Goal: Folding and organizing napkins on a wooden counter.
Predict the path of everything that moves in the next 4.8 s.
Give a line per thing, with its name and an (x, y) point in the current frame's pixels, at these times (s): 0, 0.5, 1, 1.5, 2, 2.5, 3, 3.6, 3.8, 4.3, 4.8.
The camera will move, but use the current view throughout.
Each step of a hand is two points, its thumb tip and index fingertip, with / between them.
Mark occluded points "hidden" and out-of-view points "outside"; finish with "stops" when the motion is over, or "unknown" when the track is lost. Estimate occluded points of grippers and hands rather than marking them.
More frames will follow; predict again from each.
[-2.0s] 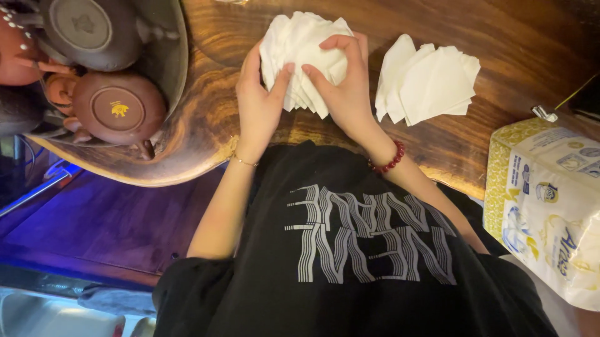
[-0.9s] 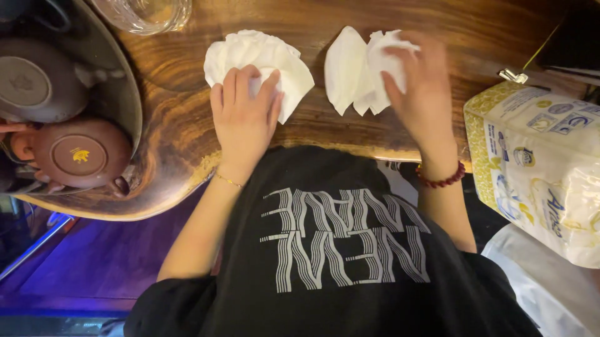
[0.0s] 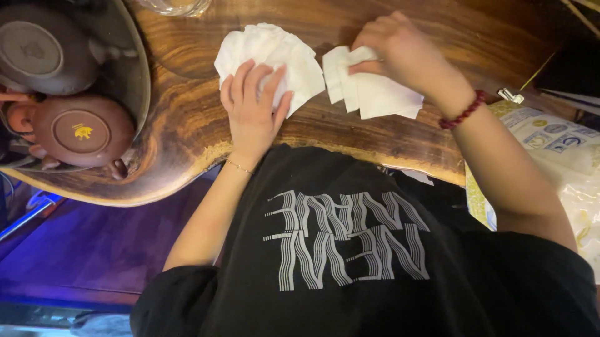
small bunch of white napkins: (366, 84) (339, 108) (329, 98) (370, 113) (323, 95) (316, 87) (323, 97) (313, 87) (316, 88) (310, 93) (313, 87)
left hand: (289, 93)/(280, 68) (284, 99)/(251, 57) (271, 87)/(261, 67) (269, 85)/(264, 69) (268, 95)/(262, 68) (269, 83)/(263, 69) (266, 90)/(270, 74) (281, 86)/(272, 74) stops
right hand: (353, 76)/(360, 52) (295, 96)/(299, 73) (288, 83)/(298, 56) (332, 78)/(338, 66) (278, 77)/(278, 66) (291, 84)/(295, 43) (335, 74)/(334, 65) (322, 69)/(330, 58) (325, 72)/(334, 55) (319, 74)/(322, 61) (325, 66)/(334, 54)

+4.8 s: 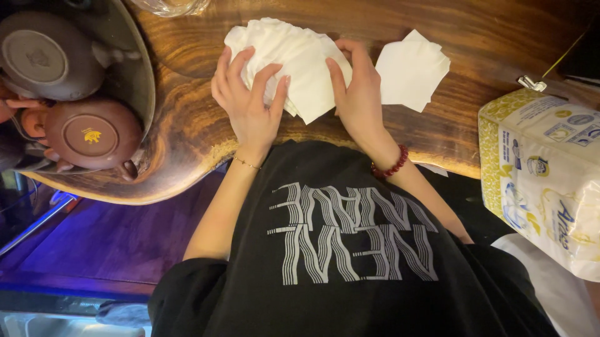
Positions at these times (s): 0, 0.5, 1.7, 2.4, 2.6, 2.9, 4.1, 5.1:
small bunch of white napkins: (317, 82) (329, 74) hidden hidden hidden hidden hidden hidden
small stack of white napkins: (412, 71) (415, 66) (327, 84) (354, 89) (376, 95) (328, 95) (326, 92) hidden
left hand: (286, 79)/(277, 69) (295, 81)/(290, 59) (296, 89)/(288, 57) (291, 77)/(286, 59) (292, 78)/(287, 58) (291, 77)/(286, 56) (296, 79)/(285, 57) unknown
right hand: (329, 59)/(338, 46) (408, 65)/(454, 52) (332, 80)/(339, 68) (352, 87)/(370, 68) (383, 90)/(394, 78) (330, 79)/(338, 65) (322, 67)/(333, 52) unknown

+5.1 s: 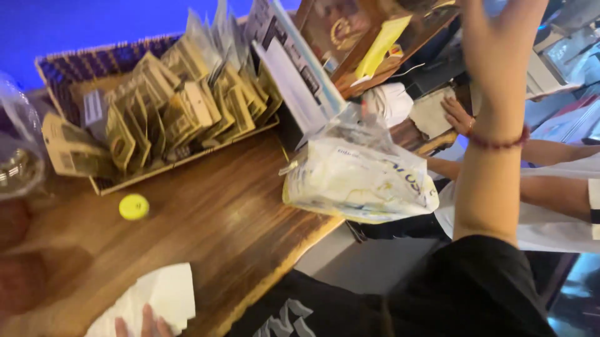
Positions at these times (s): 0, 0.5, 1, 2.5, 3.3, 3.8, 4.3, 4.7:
dark woven napkin holder: hidden hidden (341, 132) (219, 189) stops
large loose bundle of white napkins: hidden hidden (412, 126) (138, 316) (97, 301) outside stops
white paper napkin: hidden hidden hidden hidden hidden (180, 264) (172, 290) (183, 289)

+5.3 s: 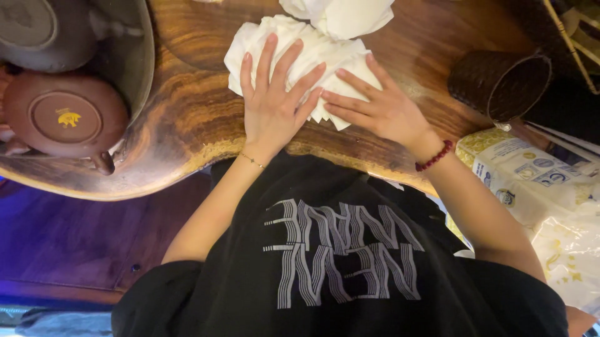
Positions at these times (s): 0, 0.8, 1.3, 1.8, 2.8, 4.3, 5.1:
white paper napkin: hidden (458, 0) (441, 81) (365, 96) (359, 95) (366, 93) hidden
left hand: (318, 89)/(322, 65) (319, 88)/(328, 60) (322, 88)/(331, 59) (322, 87)/(337, 64) (331, 96)/(334, 66) (323, 93)/(334, 71) (333, 96)/(337, 75)
right hand: (350, 112)/(323, 103) outside (467, 104)/(475, 94) (371, 111)/(391, 86) (378, 99)/(379, 71) unknown

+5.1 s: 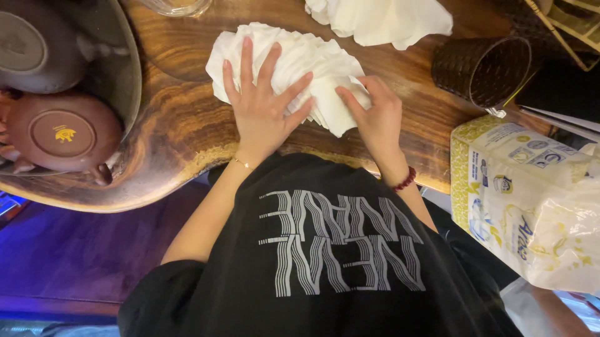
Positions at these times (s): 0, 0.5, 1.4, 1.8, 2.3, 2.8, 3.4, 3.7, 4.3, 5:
few folded white napkins: hidden hidden (431, 40) (392, 109) (360, 108) (354, 106) (357, 104) (365, 107) (354, 107) (354, 97)
left hand: (310, 94)/(312, 73) (310, 89)/(310, 70) (313, 96)/(330, 78) (327, 98)/(331, 79) (329, 104)/(332, 78) (328, 96)/(330, 80) (326, 94)/(330, 79) (323, 95)/(337, 76) (331, 102)/(336, 75) (332, 98)/(334, 75)
right hand: (339, 91)/(355, 82) (339, 91)/(378, 60) (429, 54)/(441, 49) (399, 108)/(410, 92) (353, 109)/(376, 109) (348, 105)/(366, 107) (350, 104)/(370, 103) (358, 102)/(381, 96) (355, 104)/(359, 92) (341, 98)/(367, 86)

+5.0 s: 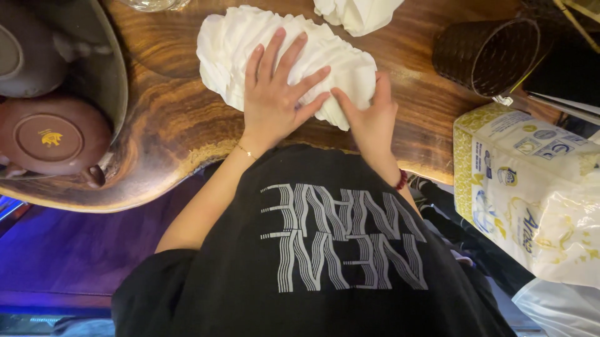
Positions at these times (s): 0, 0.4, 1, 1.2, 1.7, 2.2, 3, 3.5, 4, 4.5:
few curled white napkins: hidden hidden (398, 6) (443, 19) (406, 96) (364, 106) (365, 107) (405, 112) (389, 117) (383, 108)
left hand: (325, 91)/(327, 67) (323, 89)/(326, 67) (322, 90)/(326, 68) (323, 92)/(326, 69) (325, 90)/(327, 69) (324, 91)/(329, 71) (326, 100)/(334, 90) (335, 98)/(332, 90) (341, 101)/(334, 91) (340, 101)/(332, 89)
right hand: (335, 90)/(363, 77) (365, 81)/(405, 64) outside (481, 13)/outside (396, 104)/(433, 97) (364, 115)/(388, 116) (357, 114)/(382, 114) (423, 125)/(425, 124) (391, 125)/(407, 121) (392, 114)/(399, 110)

